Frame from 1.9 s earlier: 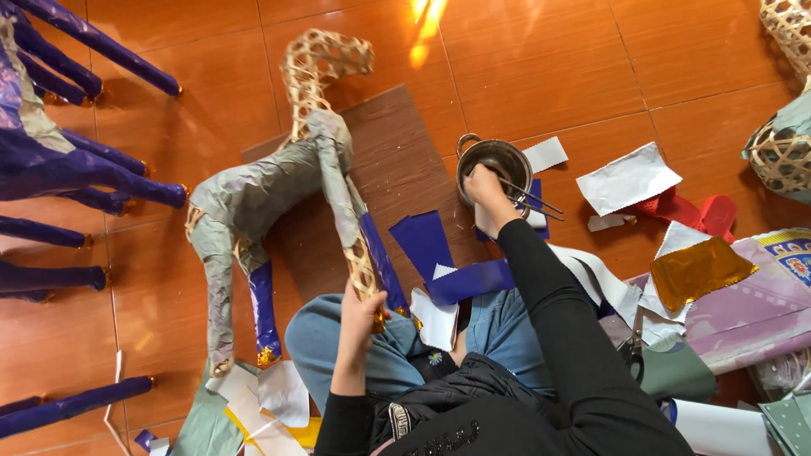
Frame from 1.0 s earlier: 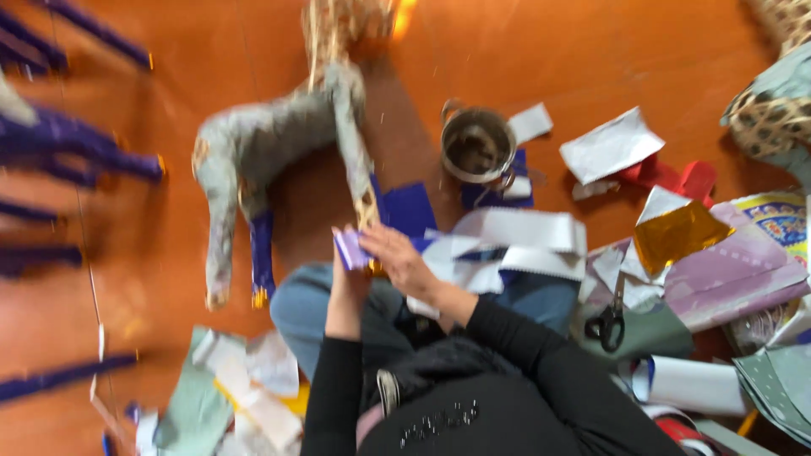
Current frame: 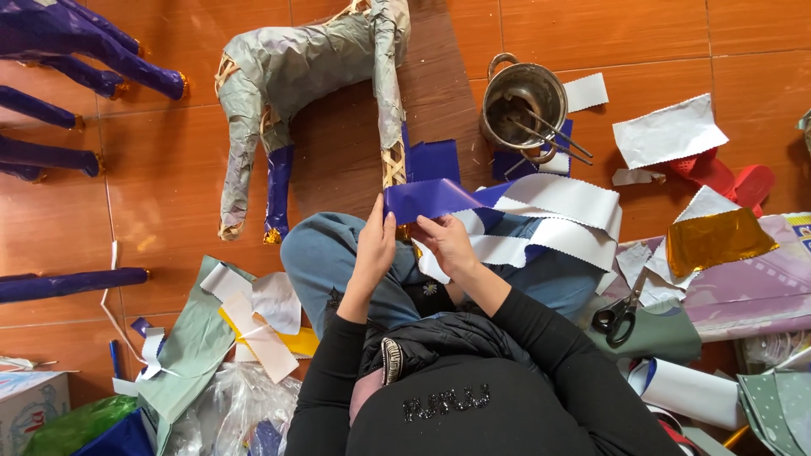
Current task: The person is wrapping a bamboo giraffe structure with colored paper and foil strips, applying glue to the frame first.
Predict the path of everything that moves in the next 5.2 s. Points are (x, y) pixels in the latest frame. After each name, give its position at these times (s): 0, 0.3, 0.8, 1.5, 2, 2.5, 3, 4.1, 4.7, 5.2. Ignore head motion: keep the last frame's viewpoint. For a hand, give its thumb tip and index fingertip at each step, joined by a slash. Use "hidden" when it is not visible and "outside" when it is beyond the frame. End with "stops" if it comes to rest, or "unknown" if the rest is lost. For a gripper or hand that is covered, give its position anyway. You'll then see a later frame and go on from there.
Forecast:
paper-covered bamboo giraffe frame: (327, 58) (329, 59) (325, 59) (321, 61) (311, 67) (285, 87) (286, 85) (285, 88) (289, 98) (296, 90)
purple foil strip with white backing: (475, 200) (477, 203) (472, 203) (447, 191) (356, 185) (330, 203) (380, 153) (390, 163) (347, 156) (389, 156)
left hand: (392, 214)/(382, 192) (427, 215)/(393, 188) (420, 218)/(393, 190) (428, 241)/(385, 183) (323, 190)/(291, 180) (342, 206)/(335, 218) (413, 191)/(402, 156) (406, 231)/(361, 191) (411, 130)/(413, 93) (394, 190)/(372, 177)
right hand: (417, 219)/(416, 214) (412, 217)/(414, 216) (383, 183)/(386, 194) (380, 188)/(387, 193) (372, 196)/(380, 196) (362, 199)/(372, 189) (401, 204)/(407, 218) (361, 195)/(364, 185) (372, 209)/(391, 177) (399, 186)/(404, 194)

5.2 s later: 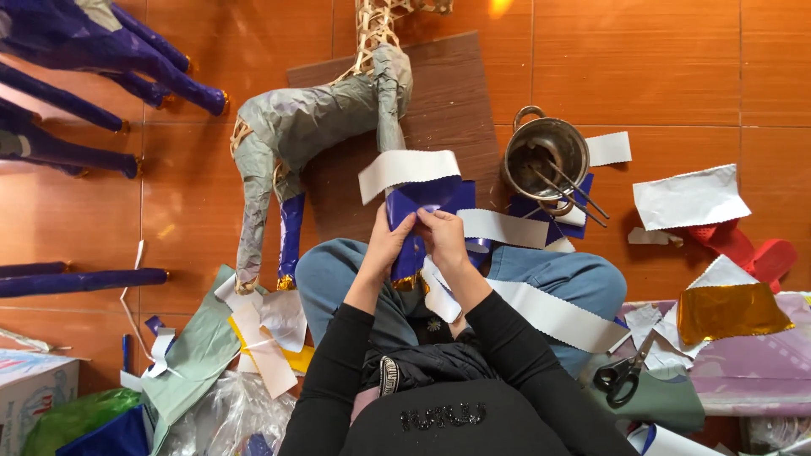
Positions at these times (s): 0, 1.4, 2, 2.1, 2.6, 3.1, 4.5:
purple foil strip with white backing: (411, 180) (385, 200) (420, 156) (410, 167) (426, 191) (390, 186) (402, 178)
left hand: (413, 213)/(392, 198) (410, 209)/(350, 183) (402, 179)/(360, 157) (416, 187)/(390, 178) (409, 199)/(380, 174) (427, 197)/(394, 174) (410, 186)/(386, 159)
right hand: (418, 210)/(421, 217) (396, 203)/(401, 192) (421, 191)/(420, 194) (415, 188)/(416, 193) (451, 199)/(440, 212) (403, 162)/(399, 177) (436, 175)/(433, 163)

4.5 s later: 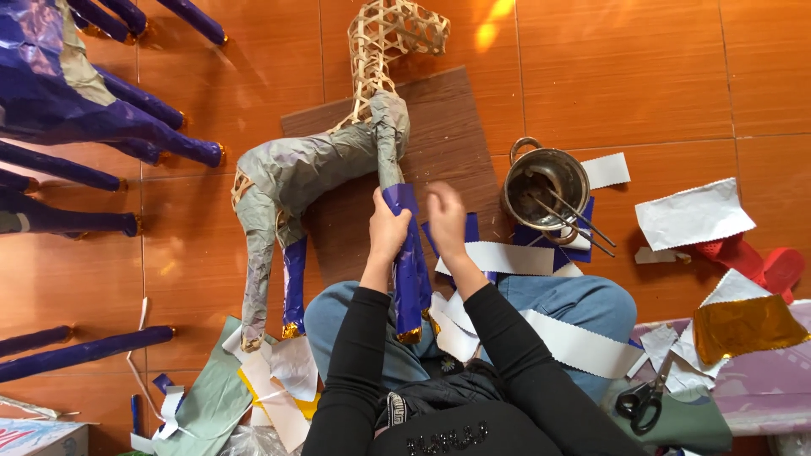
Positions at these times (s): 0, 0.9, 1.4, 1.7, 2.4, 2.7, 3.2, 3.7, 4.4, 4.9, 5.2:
paper-covered bamboo giraffe frame: (327, 158) (319, 161) (309, 168) (307, 166) (324, 162) (325, 162) (327, 161) (320, 166) (331, 164) (332, 161) (336, 160)
purple foil strip with white backing: (399, 203) (387, 204) (378, 203) (381, 197) (392, 196) (393, 195) (396, 195) (400, 203) (405, 215) (404, 212) (404, 205)
thin glue brush: (575, 229) (575, 229) (549, 226) (501, 224) (387, 235) (389, 231) (451, 215) (496, 204) (544, 219) stops
left hand: (407, 209)/(382, 186) (370, 186)/(386, 201) (370, 186)/(375, 185) (363, 186)/(372, 187) (343, 186)/(375, 172) (342, 186)/(376, 171) (413, 189)/(385, 172) (390, 181)/(389, 146) (418, 188)/(403, 181) (420, 188)/(395, 178) (377, 189)/(353, 185)
right hand: (431, 197)/(427, 186) (395, 198)/(409, 180) (542, 224)/(541, 221) (526, 247)/(517, 237) (427, 254)/(412, 232) (414, 251)/(405, 231) (472, 214)/(470, 193) (492, 222)/(495, 207) (398, 281)/(410, 248) (397, 274)/(406, 245) (401, 266)/(418, 236)

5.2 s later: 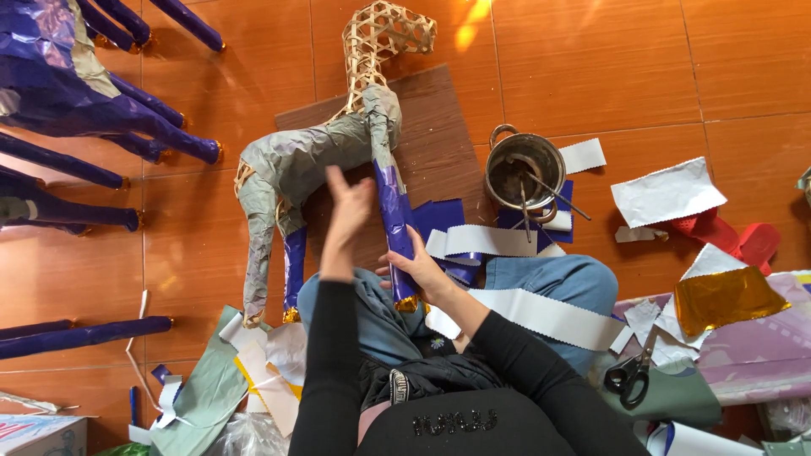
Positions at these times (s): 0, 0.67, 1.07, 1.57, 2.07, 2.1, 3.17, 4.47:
paper-covered bamboo giraffe frame: (322, 149) (310, 99) (335, 110) (349, 105) (350, 103) (350, 103) (352, 93) (350, 117)
purple foil strip with white backing: (390, 196) (395, 93) (441, 115) stops
left hand: (363, 181)/(339, 177) (251, 234)/(257, 219) (339, 243)/(333, 232) (333, 277)/(331, 267) (331, 276)/(332, 270) (331, 277)/(332, 271) (337, 267)/(338, 269) (262, 333)/(250, 328)
right hand: (387, 254)/(404, 226) (431, 146)/(424, 124) (519, 153)/(519, 147) (623, 259)/(625, 252) (600, 271)/(604, 266) (600, 274)/(604, 269) (637, 279)/(633, 284) (560, 222)/(562, 225)

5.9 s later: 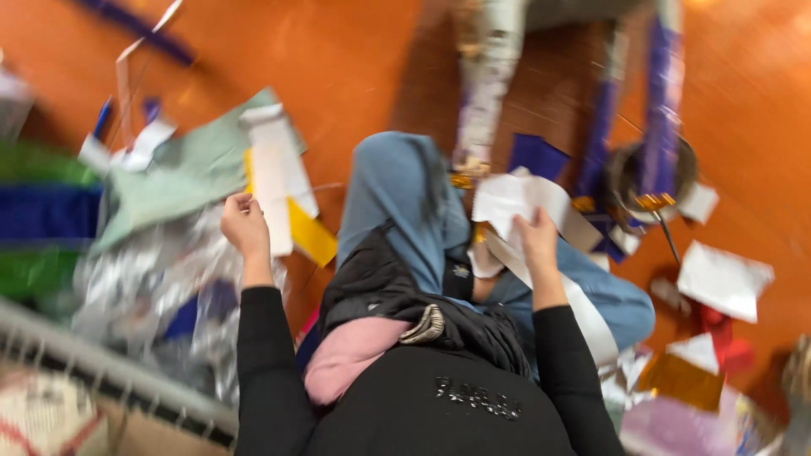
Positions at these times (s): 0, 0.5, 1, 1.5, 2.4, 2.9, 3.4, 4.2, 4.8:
pale green paper sheet: (184, 171) (184, 171) (193, 200) (77, 241) (384, 158) (352, 191) (345, 180) (410, 186) (466, 197)
large pale green paper offcut: hidden hidden hidden hidden hidden hidden hidden (168, 305) (344, 310)
left hand: (251, 203)/(249, 197) (184, 212)/(148, 209) (135, 248)/(150, 263) (23, 278)/(34, 271) (346, 200)/(351, 185) (259, 153)/(251, 159) (336, 225)/(340, 218) (168, 206)/(136, 185) (419, 175)/(428, 169)
right hand: (515, 219)/(532, 209) (524, 232)/(529, 221) (479, 247)/(480, 228) (462, 264)/(453, 242) (439, 207)/(450, 193) (460, 192)/(452, 194) (369, 233)/(402, 160) (469, 179)/(464, 169) (559, 223)/(565, 208)

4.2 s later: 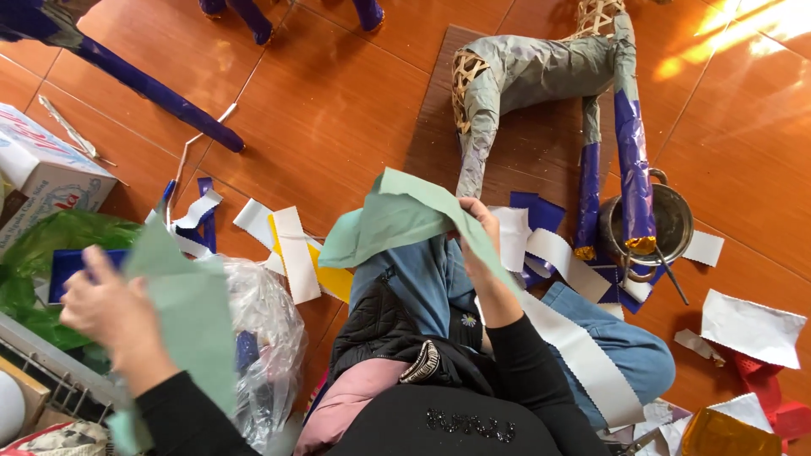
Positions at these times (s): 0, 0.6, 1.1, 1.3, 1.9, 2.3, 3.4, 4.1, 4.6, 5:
pale green paper sheet: (405, 222) (459, 228) (439, 253) (412, 262) (418, 287) (409, 287) (381, 250) (393, 236) (439, 201) (463, 206)
large pale green paper offcut: (184, 323) (291, 282) stops
narrow pale green paper offcut: hidden hidden hidden hidden hidden hidden (570, 249) (230, 294) stops
left hand: (196, 253)/(171, 236) (411, 211)/(419, 204) (371, 202)/(382, 196) (387, 211)/(385, 210) (405, 250)/(402, 246) (407, 245)/(410, 243) (421, 265)/(426, 241) (321, 247)/(324, 252) (403, 218)/(398, 187) (429, 207)/(431, 183)
right hand: (455, 210)/(450, 201) (547, 244)/(549, 228) (559, 226)/(558, 205) (505, 339)/(488, 283) (420, 250)/(425, 252) (429, 247)/(426, 249) (596, 233)/(606, 207) (392, 222)/(399, 213) (469, 219)/(478, 211) (516, 229)/(542, 200)

